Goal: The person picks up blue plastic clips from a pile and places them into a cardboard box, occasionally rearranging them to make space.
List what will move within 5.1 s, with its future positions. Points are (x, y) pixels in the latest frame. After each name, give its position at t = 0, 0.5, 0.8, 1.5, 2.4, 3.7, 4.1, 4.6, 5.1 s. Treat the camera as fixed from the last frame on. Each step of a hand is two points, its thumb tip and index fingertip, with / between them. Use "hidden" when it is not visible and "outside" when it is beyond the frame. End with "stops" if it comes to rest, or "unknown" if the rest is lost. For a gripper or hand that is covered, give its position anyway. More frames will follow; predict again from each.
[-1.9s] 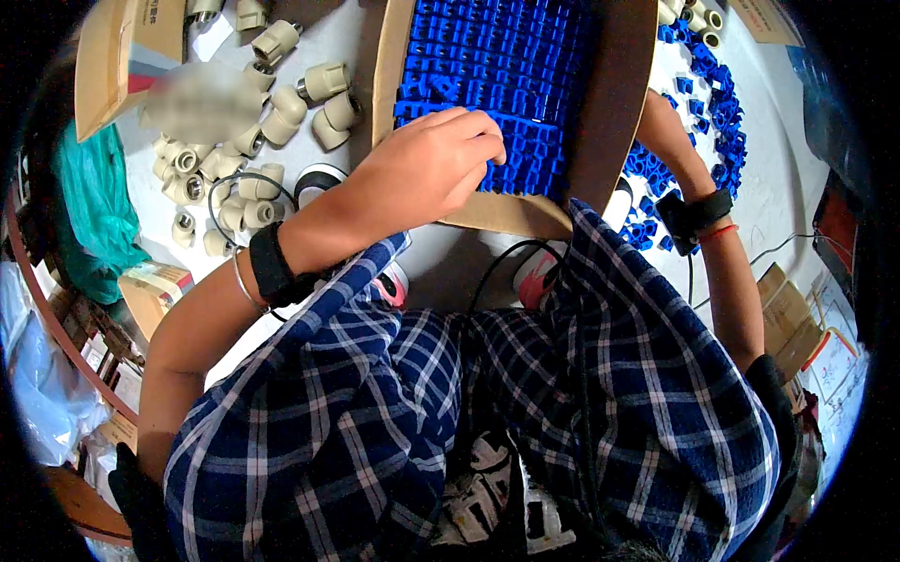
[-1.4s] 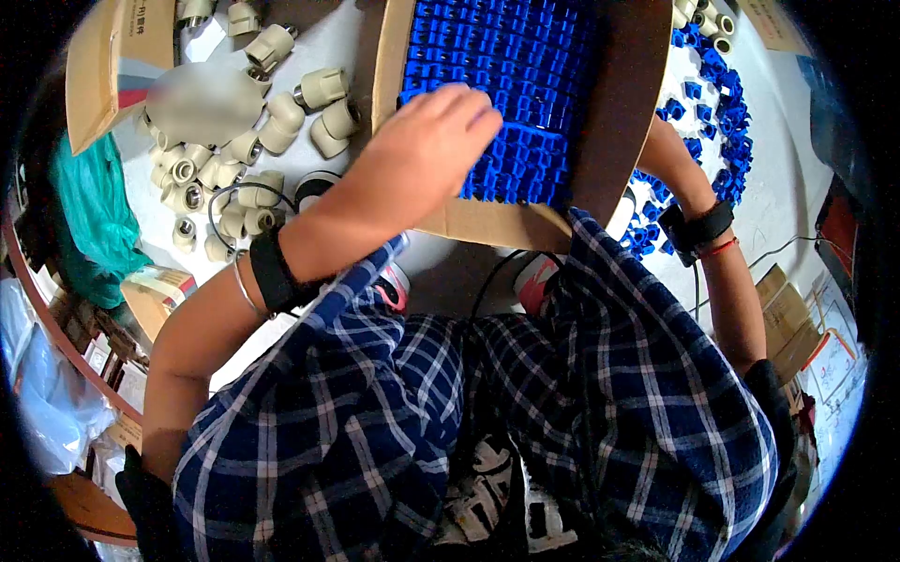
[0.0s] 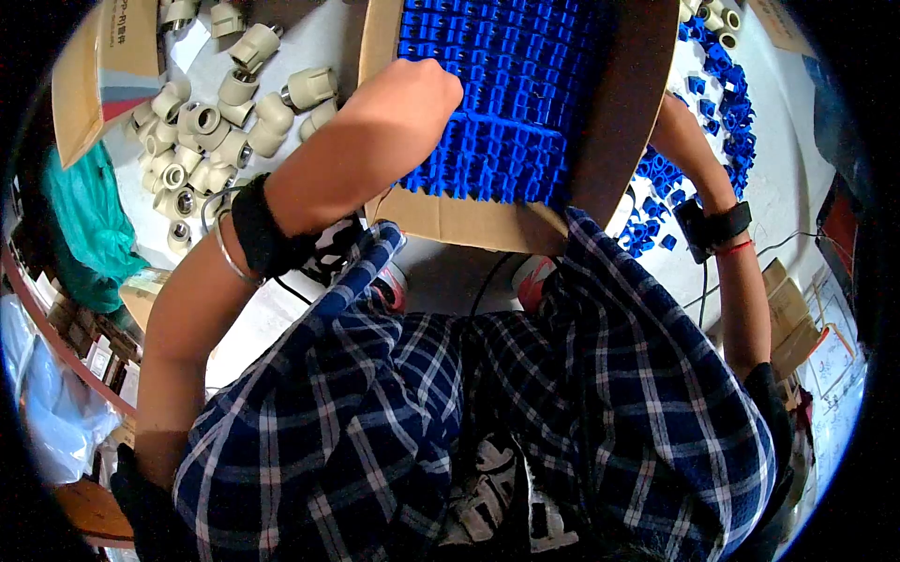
handful of blue plastic clips: hidden (684, 88) (656, 88) (501, 181) (482, 202) (470, 224) stops
left hand: (429, 101)/(437, 95) (455, 77)/(458, 67) (514, 79)/(548, 121) (501, 138)/(523, 165) (512, 164)/(519, 200) (502, 194)/(496, 216) stops
right hand: (631, 114)/(629, 83) (666, 78)/(682, 68) (608, 114)/(620, 69) (503, 194)/(490, 172) (472, 118)/(474, 100) (437, 114)/(467, 99) (436, 113)/(464, 99) (432, 107)/(458, 98) (474, 57)/(462, 39)

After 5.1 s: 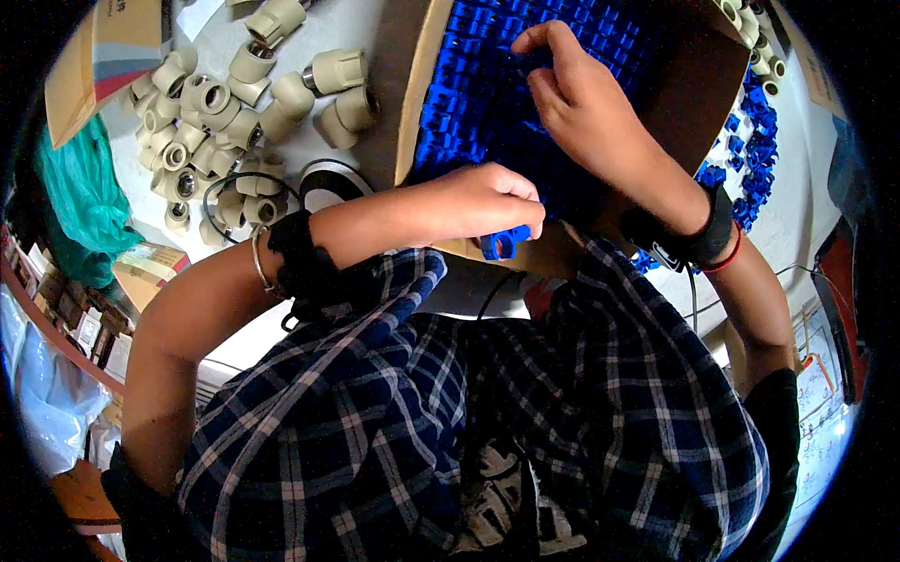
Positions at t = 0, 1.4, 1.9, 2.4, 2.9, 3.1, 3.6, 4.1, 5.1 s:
handful of blue plastic clips: (503, 242) (505, 240) (504, 240) (504, 238) (518, 217) (512, 194) (504, 182) (516, 196) (520, 218)
blue plastic clip: hidden hidden hidden hidden hidden hidden hidden (542, 133) (549, 109)
left hand: (539, 218)/(530, 233) (540, 212)/(529, 229) (539, 214)/(527, 230) (540, 212)/(530, 229) (544, 171)/(553, 209) (533, 134)/(555, 158) (514, 102)/(538, 128) (537, 152)/(543, 191) (545, 186)/(539, 215)
right hand: (536, 69)/(525, 45) (514, 86)/(520, 77) (506, 89)/(516, 82) (497, 89)/(503, 87) (542, 154)/(545, 134) (522, 227)/(528, 152) (511, 195)/(512, 160) (557, 122)/(549, 111) (537, 122)/(535, 102)

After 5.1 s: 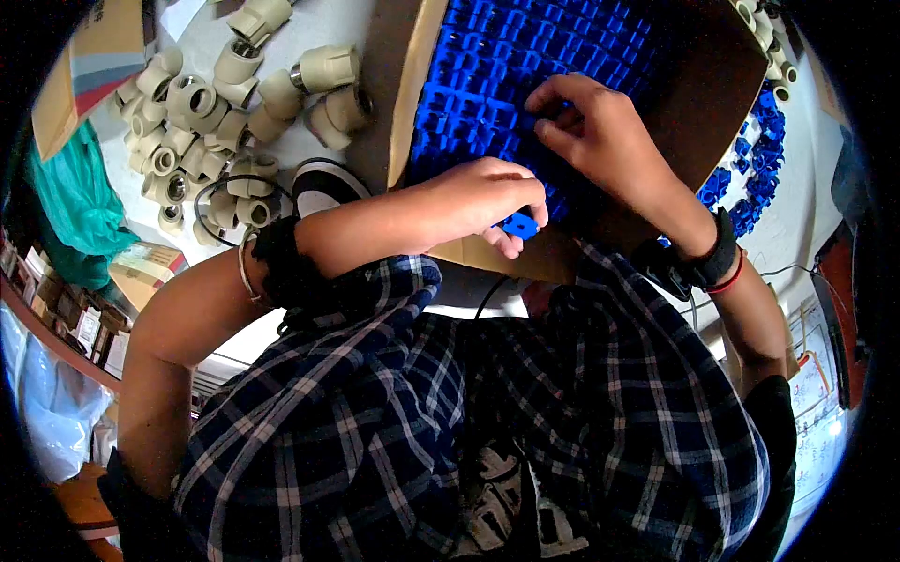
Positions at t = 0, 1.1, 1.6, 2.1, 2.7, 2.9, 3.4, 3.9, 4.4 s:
handful of blue plastic clips: (519, 225) (513, 169) (527, 202) (526, 201) (526, 201) (526, 201) (526, 200) (526, 194) (523, 174)
blue plastic clip: hidden (553, 166) (570, 128) (572, 121) (570, 126) (570, 126) (567, 126) hidden hidden
left hand: (545, 193)/(539, 222) (523, 105)/(550, 132) (546, 171)/(536, 217) (547, 171)/(533, 215) (545, 168)/(535, 213) (548, 168)/(535, 213) (548, 167)/(535, 212) (544, 158)/(537, 206) (522, 115)/(540, 170)
right hand: (539, 123)/(537, 101) (551, 183)/(561, 147) (567, 137)/(572, 108) (577, 128)/(574, 103) (562, 133)/(571, 110) (563, 134)/(566, 110) (561, 133)/(563, 112) (556, 132)/(558, 114) (549, 176)/(552, 127)

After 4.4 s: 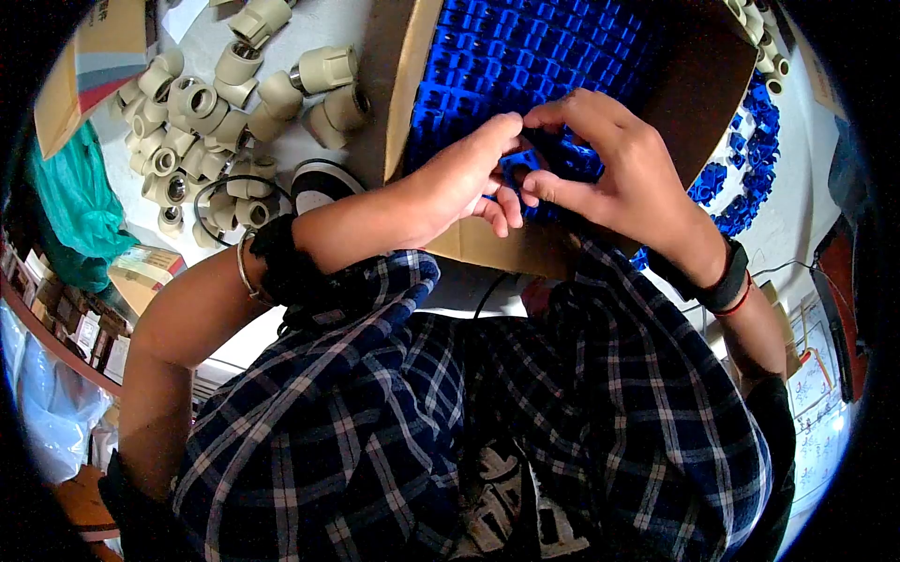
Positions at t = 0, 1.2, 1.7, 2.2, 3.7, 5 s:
handful of blue plastic clips: (517, 169) hidden hidden hidden (521, 194) (519, 206)
left hand: (516, 111)/(535, 166) (550, 187)/(559, 200) (550, 193)/(556, 210) (555, 191)/(547, 197) (548, 165)/(544, 177) (559, 181)/(558, 185)
right hand: (543, 169)/(545, 121) (601, 120)/(600, 93) (586, 143)/(583, 119) (583, 139)/(584, 118) (567, 173)/(572, 154) (581, 192)/(590, 146)

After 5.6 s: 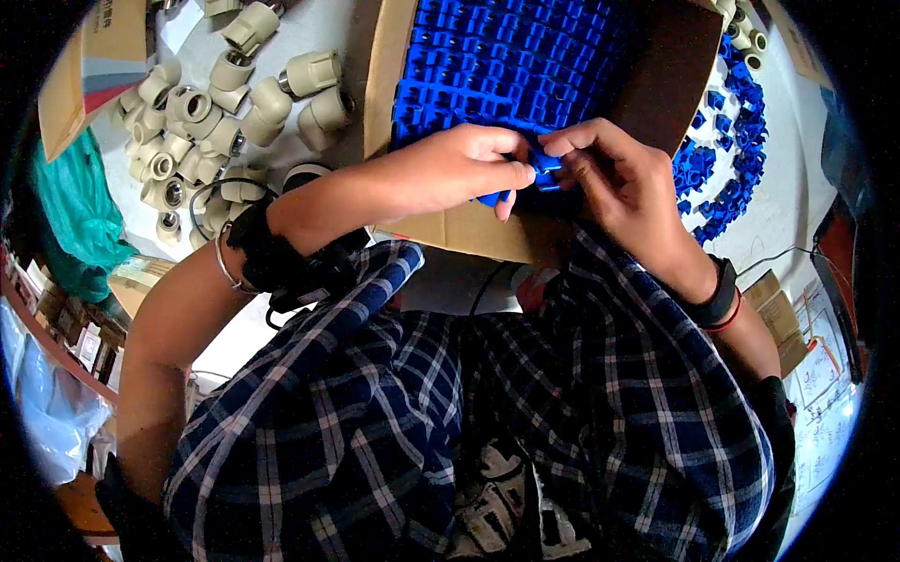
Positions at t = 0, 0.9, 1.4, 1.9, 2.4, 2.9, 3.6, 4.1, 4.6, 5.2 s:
handful of blue plastic clips: (492, 197) hidden hidden hidden (496, 163) (523, 146) hidden hidden hidden hidden
blue plastic clip: (543, 163) (574, 117) (540, 103) (531, 111) hidden hidden hidden hidden hidden hidden
looped black cable: (232, 212) (232, 212) (232, 212) (232, 212) (232, 212) (232, 212) (232, 212) (232, 212) (232, 212) (256, 226)
left hand: (534, 173)/(531, 185) (530, 180)/(527, 189) (532, 178)/(529, 187) (537, 172)/(532, 188) (523, 130)/(528, 166) (507, 100)/(536, 138) (528, 169)/(527, 200) (529, 167)/(526, 197) (540, 166)/(539, 203) (314, 288)/(304, 271)
right hand: (560, 154)/(555, 139) (576, 120)/(564, 93) (547, 114)/(528, 78) (536, 118)/(523, 94) (557, 109)/(555, 91) (536, 151)/(541, 127) (563, 120)/(571, 109) (559, 123)/(568, 114) (562, 128)/(566, 102) (580, 112)/(572, 63)

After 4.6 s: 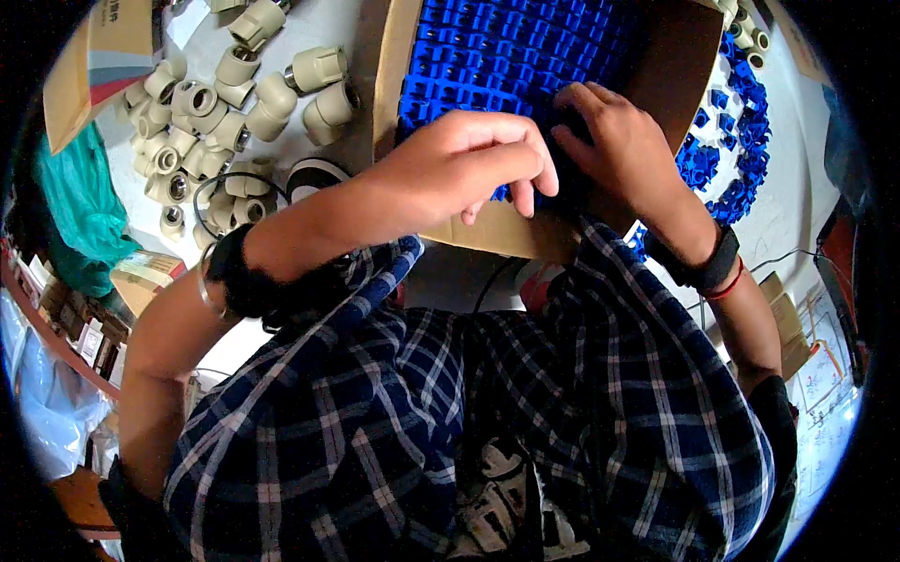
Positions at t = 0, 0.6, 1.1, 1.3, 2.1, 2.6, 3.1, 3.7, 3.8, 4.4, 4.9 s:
looped black cable: (239, 205) (263, 219) (299, 257) (297, 255) (278, 263) (262, 270) (255, 270) hidden hidden hidden hidden
left hand: (544, 157)/(543, 195) (317, 284)/(308, 267) (350, 298)/(342, 277) (347, 300)/(339, 278) (156, 234)/(198, 160) (231, 203)/(258, 210) (246, 203)/(230, 184) (504, 193)/(552, 153) (548, 168)/(590, 134) (554, 140)/(579, 135) (577, 137)/(589, 118)
right hand: (566, 124)/(570, 98) (584, 106)/(576, 57) (594, 126)/(578, 80) (596, 126)/(583, 82) (598, 145)/(588, 110) (594, 143)/(585, 111) (609, 126)/(603, 97) (748, 128)/(758, 113) (734, 134)/(743, 122) (721, 126)/(730, 114) (717, 86)/(726, 74)

